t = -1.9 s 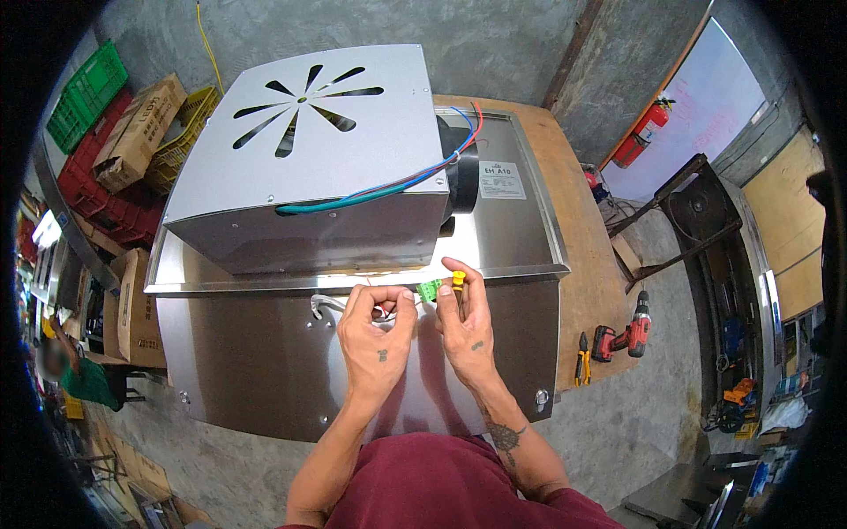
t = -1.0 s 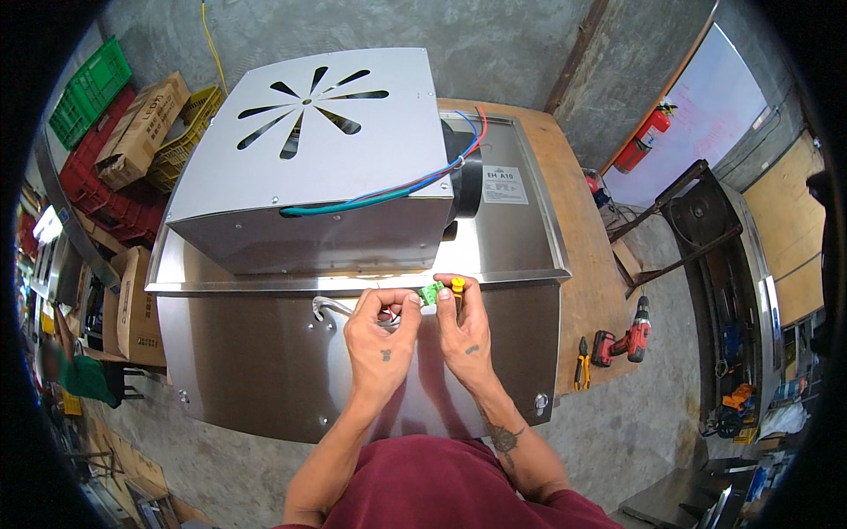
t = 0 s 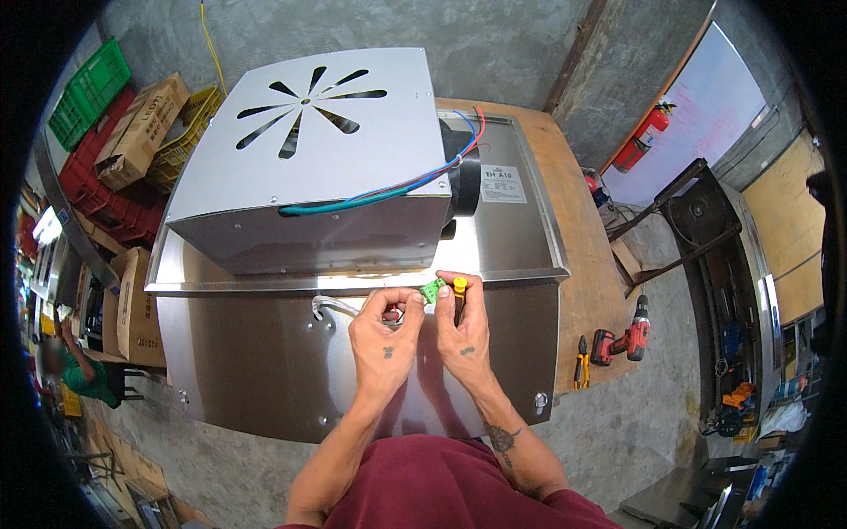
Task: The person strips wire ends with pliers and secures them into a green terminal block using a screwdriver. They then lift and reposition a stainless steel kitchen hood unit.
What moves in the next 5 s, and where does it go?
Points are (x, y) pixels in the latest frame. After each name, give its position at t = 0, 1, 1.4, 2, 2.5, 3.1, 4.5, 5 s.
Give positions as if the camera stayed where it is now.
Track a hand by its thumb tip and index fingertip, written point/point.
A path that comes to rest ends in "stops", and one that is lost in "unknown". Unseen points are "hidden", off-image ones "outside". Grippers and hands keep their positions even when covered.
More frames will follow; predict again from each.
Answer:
yellow-handled screwdriver: (459, 295) (507, 251) (479, 264) (470, 264) (444, 275) (442, 281) (437, 283) (436, 277)
left hand: (415, 297)/(413, 297) (428, 313)/(419, 275) (424, 309)/(416, 273) (427, 311)/(420, 273) (429, 321)/(424, 286) (429, 316)/(425, 284) stops
right hand: (440, 291)/(441, 276) (495, 264)/(497, 230) (465, 278)/(502, 231) (458, 278)/(486, 229) (444, 291)/(441, 251) (445, 298)/(436, 258) stops

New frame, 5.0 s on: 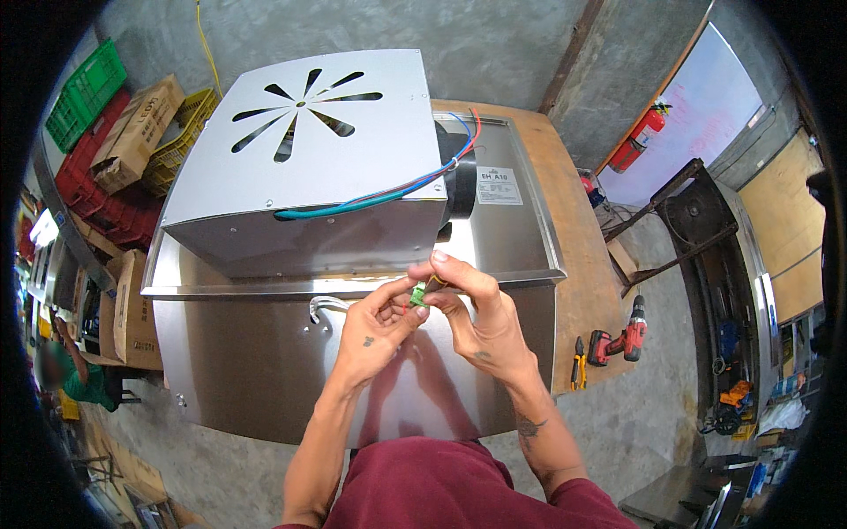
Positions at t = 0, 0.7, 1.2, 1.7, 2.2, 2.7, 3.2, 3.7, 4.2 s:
green terminal block: (418, 295) (424, 309) (422, 300) (429, 296) (439, 291) (438, 294) (438, 295) (435, 293) (431, 293)
yellow-handled screwdriver: (433, 280) (440, 287) (452, 284) (459, 286) (471, 286) (469, 285) (469, 287) (469, 288) (459, 286)
left hand: (424, 312)/(420, 280) (428, 318)/(422, 285) (432, 314)/(420, 279) (430, 316)/(421, 280) (424, 314)/(411, 288) (416, 308)/(412, 296) (421, 312)/(418, 304) stops
right hand: (438, 303)/(432, 262) (436, 297)/(440, 265) (430, 294)/(457, 268) (431, 293)/(448, 257) (444, 285)/(467, 254) (447, 283)/(464, 259) (449, 285)/(465, 261) (442, 286)/(466, 257) (436, 288)/(451, 255)

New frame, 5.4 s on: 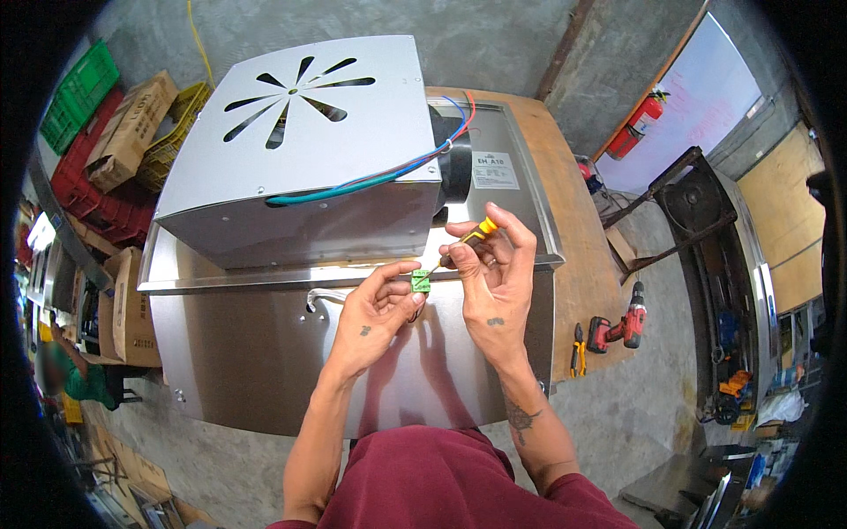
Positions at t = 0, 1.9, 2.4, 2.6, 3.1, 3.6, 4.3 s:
green terminal block: (421, 280) (429, 296) (428, 287) (427, 287) (426, 286) (424, 290) (425, 294)
yellow-handled screwdriver: (470, 239) (468, 259) (463, 253) (461, 257) (460, 261) (445, 268) (440, 275)
right hand: (454, 250)/(486, 206) (465, 272)/(483, 223) (455, 270)/(477, 225) (448, 273)/(473, 229) (442, 275)/(472, 237) (430, 283)/(453, 243) (437, 291)/(445, 255)

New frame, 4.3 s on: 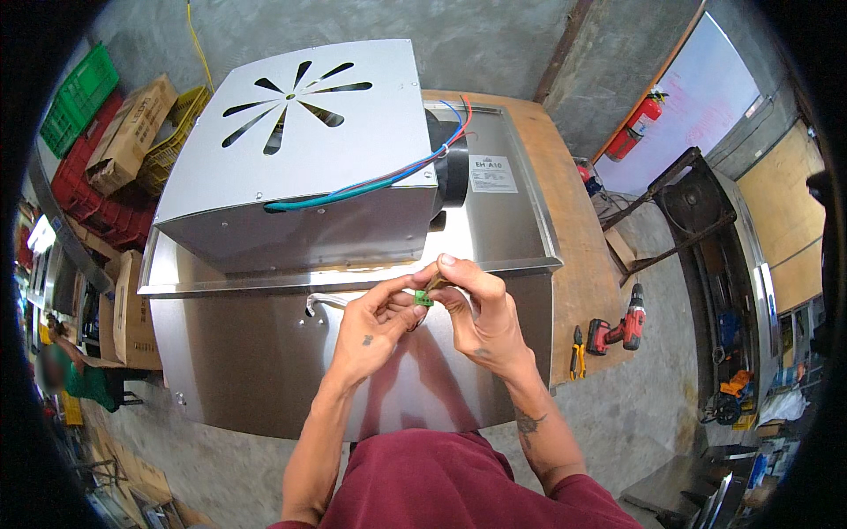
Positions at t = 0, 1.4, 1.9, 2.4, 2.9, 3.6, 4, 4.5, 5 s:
green terminal block: (422, 299) (421, 302) (420, 299) (423, 303) (421, 302) (422, 289) (423, 286) (439, 313) (448, 322)
yellow-handled screwdriver: (435, 280) (451, 271) (433, 284) (447, 277) (442, 282) (456, 283) (443, 283) (482, 216) (527, 208)
blue, red and teal wire bundle: (394, 179) (394, 179) (394, 179) (394, 179) (394, 179) (394, 179) (394, 179) (394, 179) (414, 168)
grey sheathed cable: (332, 300) (332, 304) (332, 302) (333, 303) (333, 302) (332, 299) (335, 298) (346, 292) (363, 300)
left hand: (421, 309)/(417, 277) (420, 315)/(419, 282) (418, 312)/(418, 280) (422, 314)/(420, 285) (422, 314)/(419, 282) (415, 309)/(412, 268) (421, 309)/(414, 279) (432, 325)/(431, 309) (459, 289)/(460, 270)
right hand: (433, 296)/(440, 261) (437, 291)/(457, 254) (431, 300)/(442, 264) (424, 291)/(456, 256) (433, 293)/(448, 262) (425, 286)/(449, 252) (425, 284)/(438, 254) (475, 208)/(481, 198) (443, 125)/(431, 143)

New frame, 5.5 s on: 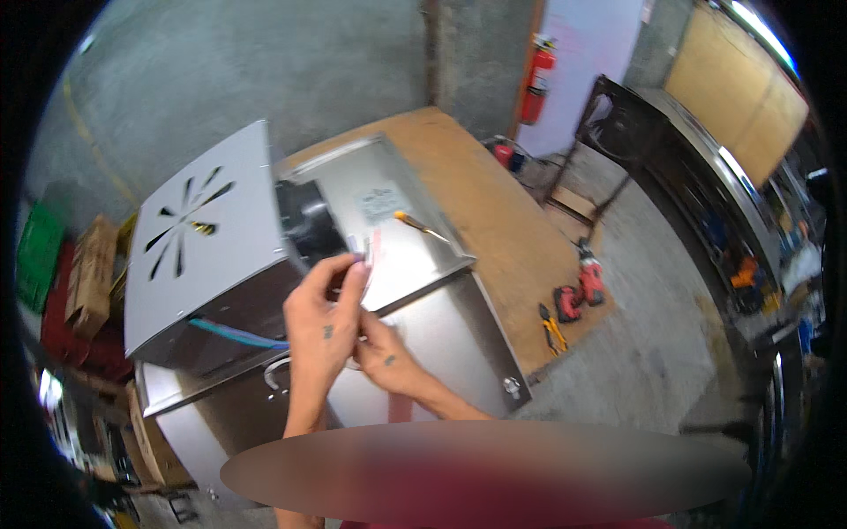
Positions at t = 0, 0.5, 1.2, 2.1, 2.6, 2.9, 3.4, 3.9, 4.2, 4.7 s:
yellow and black pliers: (551, 328) (542, 315) (483, 333) (426, 306) (412, 314) (452, 304) (418, 336) (403, 359) (400, 349) (400, 352)
blue, red and teal wire bundle: (281, 345) (295, 356) (283, 352) (308, 374) (300, 365) (305, 375) (305, 383) stops
left hand: (358, 270)/(352, 263) (374, 322)/(371, 324) (359, 312)/(359, 306) (392, 367)/(390, 356) (363, 335)/(362, 320) (360, 346)/(376, 345) (369, 359)/(378, 355) (362, 339)/(358, 335) (357, 345)/(352, 340) (365, 350)/(358, 343)
right hand: (341, 330)/(330, 306) (538, 326)/(542, 319) (467, 338)/(471, 329) (400, 341)/(406, 311) (380, 339)/(399, 319) (406, 329)/(403, 314) (384, 347)/(391, 341) (394, 383)/(408, 365) (394, 366)/(405, 361) (391, 366)/(387, 379)

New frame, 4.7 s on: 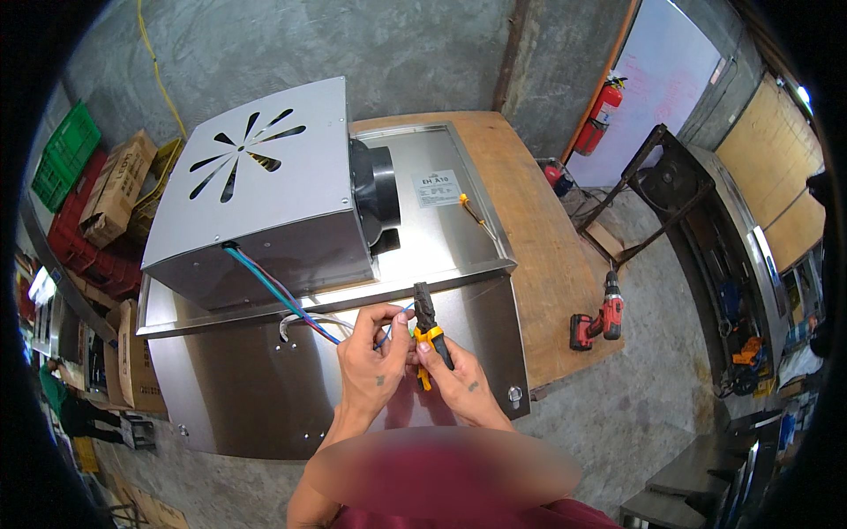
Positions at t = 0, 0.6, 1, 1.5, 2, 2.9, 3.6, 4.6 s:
yellow and black pliers: (429, 332) (427, 334) (428, 335) (428, 336) (430, 337) (427, 338) (419, 337) (465, 289)
left hand: (402, 320)/(396, 312) (409, 325)/(403, 314) (411, 324)/(405, 315) (412, 324)/(408, 315) (411, 326)/(407, 318) (409, 329)/(401, 333) (431, 342)/(407, 347) (403, 308)/(359, 333)
right hand: (424, 342)/(412, 354) (418, 350)/(421, 362) (418, 350)/(427, 364) (419, 350)/(427, 356) (421, 352)/(428, 351) (418, 353)/(421, 338) (416, 360)/(418, 351) (452, 299)/(447, 308)

